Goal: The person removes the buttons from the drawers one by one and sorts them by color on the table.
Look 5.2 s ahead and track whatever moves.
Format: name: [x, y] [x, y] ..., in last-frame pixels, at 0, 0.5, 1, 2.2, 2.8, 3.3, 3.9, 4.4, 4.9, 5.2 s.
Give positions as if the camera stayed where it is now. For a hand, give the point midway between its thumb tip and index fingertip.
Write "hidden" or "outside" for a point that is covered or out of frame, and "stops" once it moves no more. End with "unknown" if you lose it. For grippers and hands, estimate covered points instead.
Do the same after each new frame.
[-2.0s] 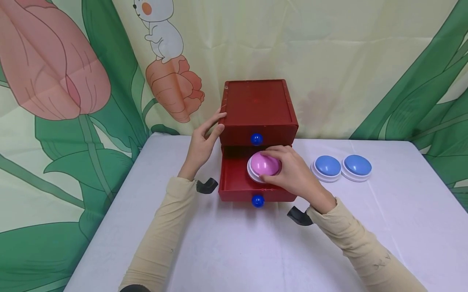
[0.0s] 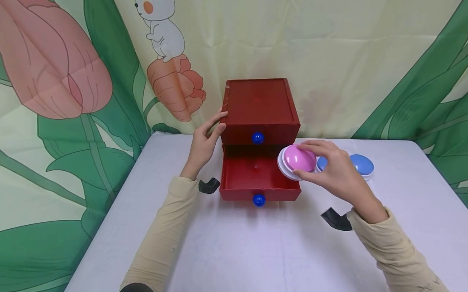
pink button with white base: [297, 161] [304, 162] [313, 162] [327, 181] [332, 188] [335, 191] [337, 193] stops
right hand: [299, 161] [309, 162] [319, 164] [334, 180] [337, 188] [339, 191] [341, 193] [340, 192] [334, 182] [328, 178]

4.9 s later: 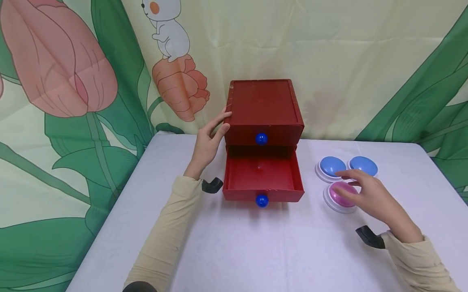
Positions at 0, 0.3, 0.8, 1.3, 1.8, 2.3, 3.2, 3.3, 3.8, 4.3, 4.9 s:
right hand: [338, 184] [332, 180] [321, 179] [310, 184] [300, 190] [289, 199] [273, 207] [272, 207] [265, 208] [263, 208] [264, 203]

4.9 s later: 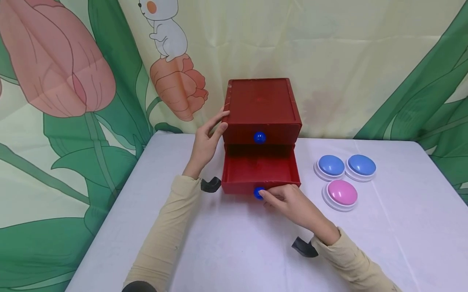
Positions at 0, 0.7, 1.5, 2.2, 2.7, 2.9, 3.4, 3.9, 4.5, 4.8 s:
red drawer with blue knob: [260, 172] [260, 169] [260, 165] [260, 161] [259, 159] [259, 157] [259, 155] stops
right hand: [263, 202] [261, 195] [261, 186] [260, 176] [260, 169] [259, 167] [260, 163] [260, 160] [263, 161] [267, 167]

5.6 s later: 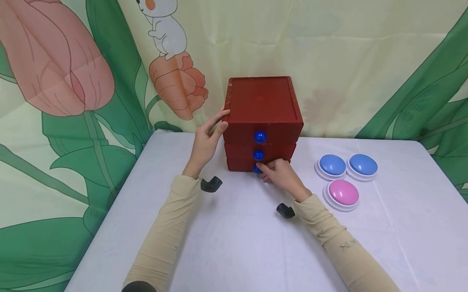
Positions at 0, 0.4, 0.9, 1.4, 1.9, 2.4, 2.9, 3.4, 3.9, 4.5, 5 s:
red drawer with blue knob: [259, 165] [259, 166] [259, 166] [258, 168] [258, 170] [259, 172] [258, 175] [258, 179] [258, 181] [258, 184] [258, 185]
right hand: [261, 172] [261, 174] [260, 174] [260, 177] [259, 181] [260, 186] [260, 191] [260, 196] [260, 201] [259, 206] [258, 208]

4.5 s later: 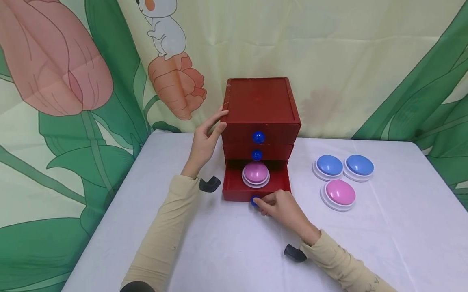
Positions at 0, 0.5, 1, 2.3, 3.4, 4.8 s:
right hand: [257, 206] [256, 208] [258, 208] [265, 188] [259, 177] [259, 177]

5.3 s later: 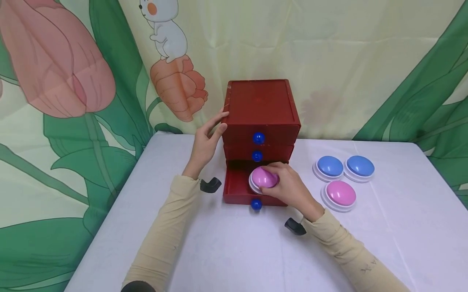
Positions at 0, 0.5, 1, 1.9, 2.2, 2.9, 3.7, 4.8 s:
pink button with white base: [263, 179] [269, 178] [281, 178] [310, 177] [321, 176] [345, 178] [368, 181] [375, 192]
right hand: [263, 179] [270, 179] [283, 177] [314, 177] [325, 176] [349, 177] [370, 179] [377, 191]

